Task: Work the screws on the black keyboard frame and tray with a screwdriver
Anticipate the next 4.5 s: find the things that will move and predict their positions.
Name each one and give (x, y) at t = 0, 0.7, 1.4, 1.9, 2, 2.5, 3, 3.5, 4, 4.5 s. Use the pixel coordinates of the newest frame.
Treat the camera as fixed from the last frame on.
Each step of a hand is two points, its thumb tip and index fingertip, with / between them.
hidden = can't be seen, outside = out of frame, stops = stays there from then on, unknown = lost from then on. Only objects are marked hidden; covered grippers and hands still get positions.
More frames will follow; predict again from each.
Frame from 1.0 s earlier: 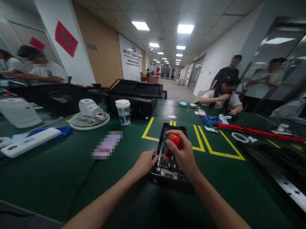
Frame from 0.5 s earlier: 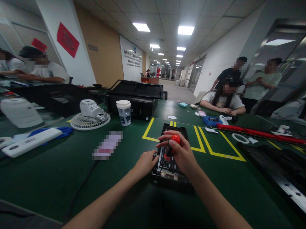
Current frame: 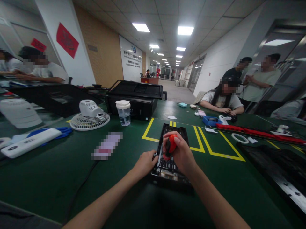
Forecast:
right hand: (174, 138)/(166, 137) (174, 138)/(167, 137) (175, 139)/(169, 137) (174, 139)/(170, 138) (174, 139)/(171, 137) (174, 138)/(174, 138) (174, 139)/(176, 139) stops

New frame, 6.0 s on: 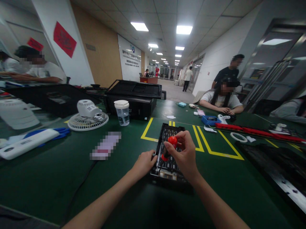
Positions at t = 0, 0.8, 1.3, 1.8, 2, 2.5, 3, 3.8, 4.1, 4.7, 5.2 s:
right hand: (166, 143)/(174, 141) (169, 139)/(175, 139) (167, 143)/(171, 139) (166, 144)/(167, 144) (167, 144)/(167, 144) (180, 137)/(170, 142) (179, 138)/(170, 136) (176, 138)/(167, 138) stops

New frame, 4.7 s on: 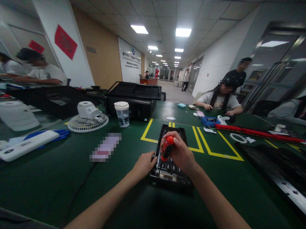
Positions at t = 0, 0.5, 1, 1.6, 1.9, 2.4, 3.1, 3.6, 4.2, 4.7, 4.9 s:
right hand: (174, 139)/(167, 138) (174, 140)/(168, 139) (173, 140)/(166, 137) (174, 140)/(169, 139) (174, 141)/(172, 140) (174, 141)/(175, 141) (171, 144)/(174, 144) (170, 145)/(173, 144) (168, 147)/(173, 144) stops

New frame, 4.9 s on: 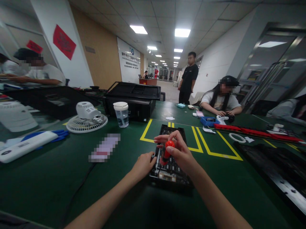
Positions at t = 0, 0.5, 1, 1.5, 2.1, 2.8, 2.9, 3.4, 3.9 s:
right hand: (167, 147)/(171, 143) (167, 149)/(171, 143) (169, 144)/(167, 137) (175, 137)/(165, 136) (172, 138)/(166, 138) (173, 139)/(167, 138) (173, 139)/(167, 138) (173, 140)/(170, 138) (174, 140)/(172, 139)

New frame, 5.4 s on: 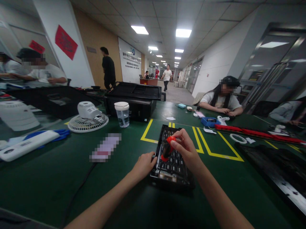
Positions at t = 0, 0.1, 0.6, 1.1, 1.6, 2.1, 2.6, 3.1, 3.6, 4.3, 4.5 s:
right hand: (172, 141)/(175, 141) (172, 142)/(175, 141) (170, 143)/(174, 140) (169, 143)/(174, 140) (168, 145)/(174, 141) (169, 146)/(174, 141) (171, 147)/(176, 140) (169, 148)/(175, 142) (172, 147)/(175, 141) (172, 143)/(174, 142) (173, 143)/(174, 141)

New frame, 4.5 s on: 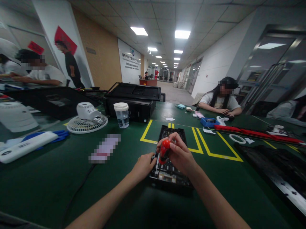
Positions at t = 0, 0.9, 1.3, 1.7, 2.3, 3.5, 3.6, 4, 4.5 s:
right hand: (171, 144)/(172, 142) (171, 144)/(173, 140) (171, 145)/(166, 137) (170, 145)/(164, 139) (169, 148)/(164, 142) (169, 147)/(167, 141) (169, 147)/(168, 141) (169, 147)/(171, 143) (168, 147)/(170, 143)

